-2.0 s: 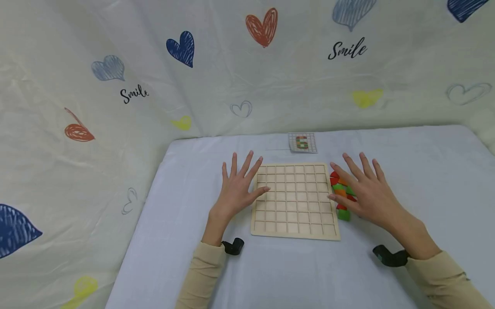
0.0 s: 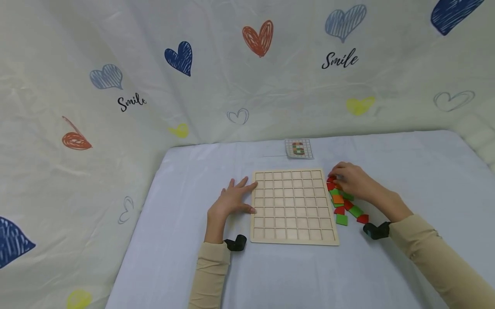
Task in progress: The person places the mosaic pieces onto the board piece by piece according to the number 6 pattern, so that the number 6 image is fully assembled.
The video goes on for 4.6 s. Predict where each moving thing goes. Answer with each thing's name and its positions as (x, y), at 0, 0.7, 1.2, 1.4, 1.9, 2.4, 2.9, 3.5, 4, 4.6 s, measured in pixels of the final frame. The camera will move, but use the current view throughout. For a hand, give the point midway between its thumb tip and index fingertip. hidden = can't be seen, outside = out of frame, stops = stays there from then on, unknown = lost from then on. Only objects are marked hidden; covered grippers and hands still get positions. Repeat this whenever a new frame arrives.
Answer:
red quarter-circle tile: (332, 178) (335, 179) (335, 179) (335, 177) (332, 174) (327, 176) (318, 178) (306, 180) (298, 182) (297, 183)
right hand: (338, 181) (341, 182) (343, 181) (341, 179) (339, 175) (333, 178) (324, 180) (313, 180) (304, 181) (303, 183)

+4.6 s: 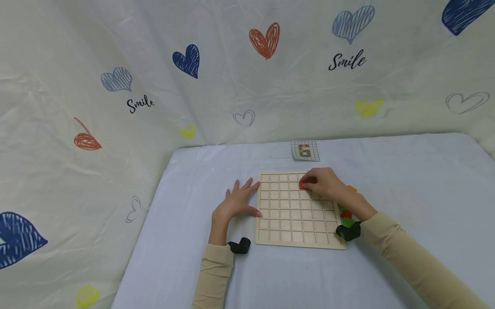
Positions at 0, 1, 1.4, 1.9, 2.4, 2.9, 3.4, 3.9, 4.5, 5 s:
orange square tile: hidden hidden hidden (345, 202) (343, 200) (337, 198) (325, 193) (318, 189) (305, 185) (297, 185)
right hand: (309, 185) (330, 190) (345, 197) (350, 205) (347, 202) (342, 195) (331, 190) (325, 188) (313, 186) (304, 186)

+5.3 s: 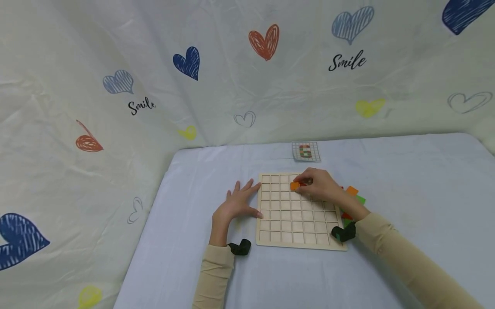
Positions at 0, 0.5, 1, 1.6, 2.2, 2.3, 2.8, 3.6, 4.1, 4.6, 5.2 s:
red quarter-circle tile: hidden hidden hidden hidden (339, 188) (339, 188) (340, 189) (339, 182) (332, 184) (319, 185) (302, 185)
right hand: (302, 188) (303, 187) (317, 186) (342, 187) (344, 191) (344, 191) (345, 191) (343, 182) (337, 187) (325, 186) (308, 185)

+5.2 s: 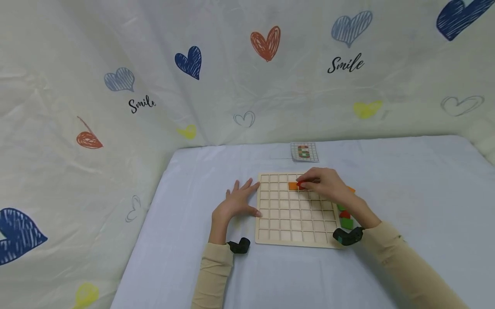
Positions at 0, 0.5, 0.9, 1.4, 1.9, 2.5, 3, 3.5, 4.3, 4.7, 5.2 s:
red quarter-circle tile: (302, 185) (288, 184) (283, 186) stops
right hand: (307, 184) (294, 184) (289, 185) (287, 188) (287, 188) (296, 182) (316, 180) (341, 178) (355, 192) (353, 191) (347, 189)

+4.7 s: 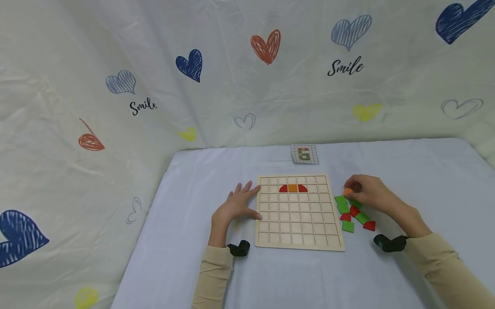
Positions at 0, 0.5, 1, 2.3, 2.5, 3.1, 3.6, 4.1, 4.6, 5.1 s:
orange square tile: (348, 192) (344, 190) (339, 190) (309, 193) (305, 192) (291, 195) (284, 196) stops
right hand: (353, 193) (347, 191) (343, 189) (315, 193) (311, 193) (297, 196) (291, 198) (289, 198) (290, 198) (305, 195)

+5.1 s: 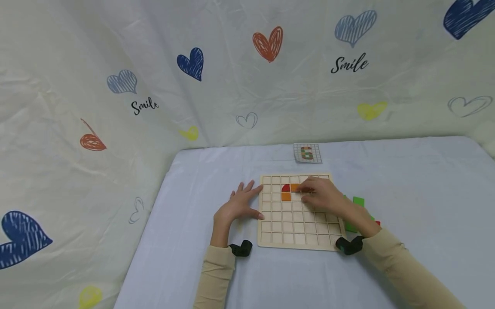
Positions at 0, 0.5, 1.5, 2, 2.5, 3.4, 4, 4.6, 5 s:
right hand: (307, 195) (328, 198) (336, 198) (330, 197) (313, 196) (295, 199) (294, 199) (291, 197) (288, 195)

